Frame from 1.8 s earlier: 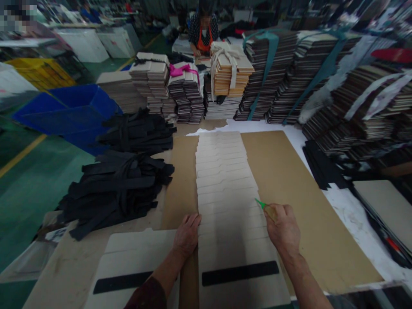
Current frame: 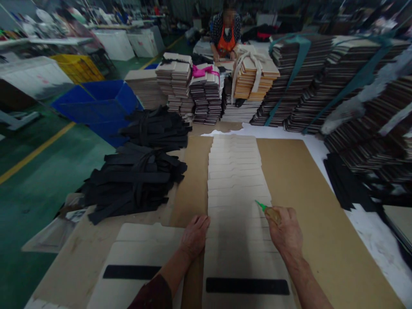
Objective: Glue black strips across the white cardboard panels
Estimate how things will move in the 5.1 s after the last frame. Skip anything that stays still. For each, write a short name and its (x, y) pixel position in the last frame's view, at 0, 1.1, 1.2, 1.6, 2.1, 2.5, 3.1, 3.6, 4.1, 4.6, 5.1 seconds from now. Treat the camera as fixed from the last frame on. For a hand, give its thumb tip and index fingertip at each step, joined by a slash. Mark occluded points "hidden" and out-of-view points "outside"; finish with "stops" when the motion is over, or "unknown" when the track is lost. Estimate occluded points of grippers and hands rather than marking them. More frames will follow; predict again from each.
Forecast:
glue bottle with green nozzle: (272, 215) (237, 214) (232, 212) (225, 213) (230, 215) (225, 203) (235, 203) (238, 202) (241, 203) (252, 200) (253, 201)
right hand: (268, 214)/(269, 211) (237, 213)/(237, 210) (232, 213)/(232, 210) (225, 214)/(225, 210) (228, 215)/(228, 211) (223, 204)/(224, 200) (233, 204)/(232, 200) (238, 203)/(237, 200) (243, 203)/(242, 201) (250, 201)/(250, 198) (255, 201)/(254, 199)

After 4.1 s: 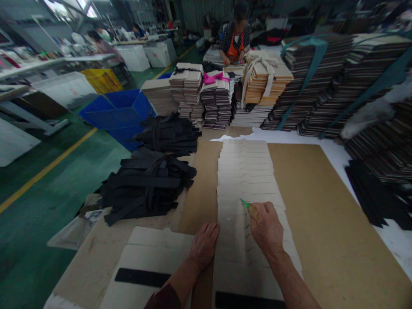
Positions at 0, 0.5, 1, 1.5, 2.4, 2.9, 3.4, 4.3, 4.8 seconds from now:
glue bottle with green nozzle: (253, 212) (264, 209) (266, 211) (287, 211) (277, 212) (292, 201) (285, 196) (260, 197) (253, 196)
right hand: (254, 212)/(254, 209) (262, 210)/(262, 208) (268, 211)/(267, 208) (283, 211)/(284, 208) (278, 212)/(277, 210) (288, 200)/(296, 198) (280, 196)/(283, 193) (260, 197)/(260, 194) (251, 196)/(251, 194)

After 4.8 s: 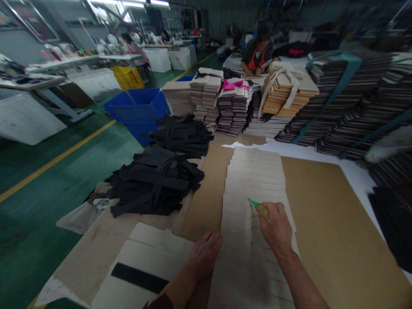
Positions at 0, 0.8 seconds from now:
glue bottle with green nozzle: (263, 210) (241, 209)
right hand: (260, 210)/(260, 208) (242, 210)/(241, 206)

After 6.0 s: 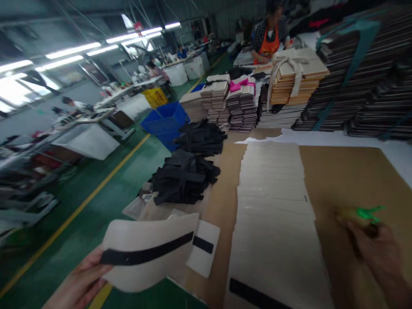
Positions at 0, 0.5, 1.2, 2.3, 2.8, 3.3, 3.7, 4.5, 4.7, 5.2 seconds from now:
glue bottle with green nozzle: (358, 234) (348, 223) stops
white panel with black strip and black back: hidden (179, 243) (217, 241) (200, 206) (206, 238) (165, 241) (200, 231) (187, 255) (202, 240) (189, 251)

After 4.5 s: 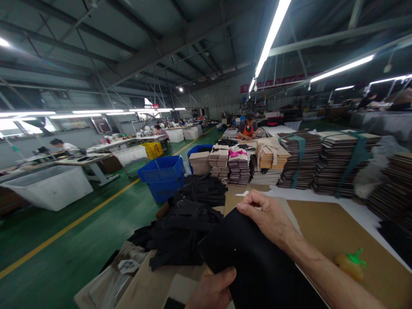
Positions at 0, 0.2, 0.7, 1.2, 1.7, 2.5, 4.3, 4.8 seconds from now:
white panel with black strip and black back: (257, 264) (256, 264) (256, 265) (259, 269) (233, 267) (222, 261) outside outside
left hand: (234, 271)/(236, 243) (233, 273)/(236, 244) (232, 271)/(233, 239) (237, 277)/(238, 244) (206, 250)/(205, 228) (194, 247)/(192, 228) outside (235, 268)/(237, 274)
right hand: (240, 204)/(247, 213) (254, 186)/(257, 205) (244, 214)/(254, 223) (242, 210)/(253, 219) (285, 201)/(280, 211) (277, 250)/(280, 268) (356, 305)/outside outside

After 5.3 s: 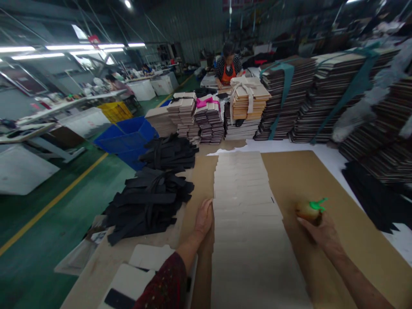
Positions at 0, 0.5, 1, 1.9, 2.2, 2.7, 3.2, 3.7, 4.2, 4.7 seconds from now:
glue bottle with green nozzle: (310, 214) (300, 209) (253, 204) (225, 196) (226, 197) (224, 200) (227, 199) (241, 196) (236, 196) (249, 193)
left hand: (210, 206)/(214, 200) (215, 202)/(219, 195) (216, 205)/(221, 195) (216, 206)/(219, 198) stops
right hand: (300, 217)/(312, 210) (290, 212)/(303, 209) (255, 203)/(258, 200) (227, 200)/(229, 193) (229, 201)/(227, 196) (232, 204)/(227, 201) (234, 204)/(229, 199) (247, 201)/(242, 196) (241, 201)/(237, 197) (250, 197)/(250, 194)

